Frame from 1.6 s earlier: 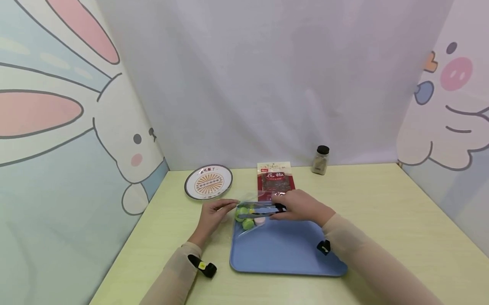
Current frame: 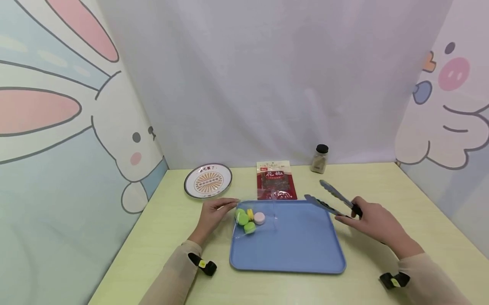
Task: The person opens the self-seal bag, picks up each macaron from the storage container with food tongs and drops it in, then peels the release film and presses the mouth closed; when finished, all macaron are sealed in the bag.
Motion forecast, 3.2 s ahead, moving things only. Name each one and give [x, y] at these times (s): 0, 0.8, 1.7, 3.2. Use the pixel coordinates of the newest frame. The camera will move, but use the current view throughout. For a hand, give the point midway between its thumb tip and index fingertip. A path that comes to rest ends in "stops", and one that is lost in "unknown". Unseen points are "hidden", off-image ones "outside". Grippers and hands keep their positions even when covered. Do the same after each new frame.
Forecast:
metal food tongs with black handles: [345, 208] [362, 225] [367, 229] [367, 229]
clear self-seal bag with macarons: [255, 219] [255, 219] [258, 218] [249, 204]
left hand: [234, 206] [240, 204] [270, 191] [249, 174]
right hand: [348, 219] [364, 224] [282, 224] [277, 218]

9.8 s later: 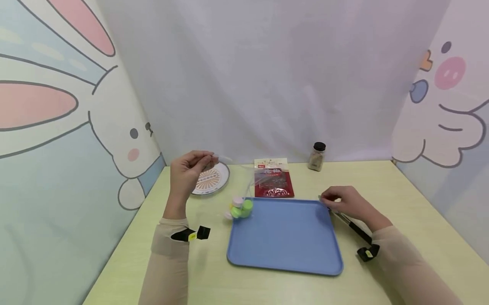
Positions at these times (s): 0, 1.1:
clear self-seal bag with macarons: [233, 189] [245, 190]
left hand: [211, 157] [232, 158]
right hand: [325, 203] [280, 174]

